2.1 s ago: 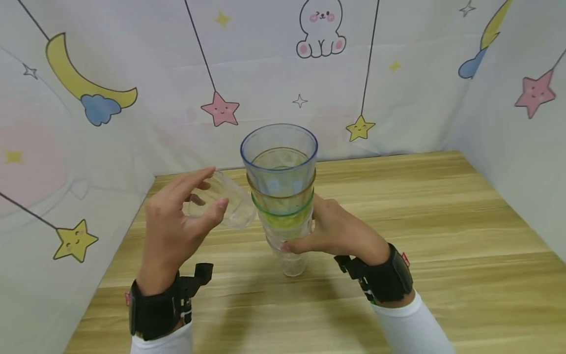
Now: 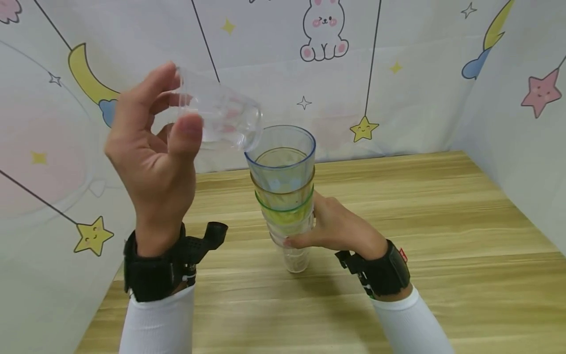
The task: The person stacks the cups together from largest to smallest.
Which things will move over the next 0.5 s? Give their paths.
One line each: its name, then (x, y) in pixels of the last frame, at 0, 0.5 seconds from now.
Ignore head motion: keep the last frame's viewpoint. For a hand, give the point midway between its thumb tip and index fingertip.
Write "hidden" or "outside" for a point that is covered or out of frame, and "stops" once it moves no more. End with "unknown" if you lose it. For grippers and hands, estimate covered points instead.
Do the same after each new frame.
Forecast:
small clear plastic cup: (218, 113) (262, 126)
left hand: (184, 95) (248, 103)

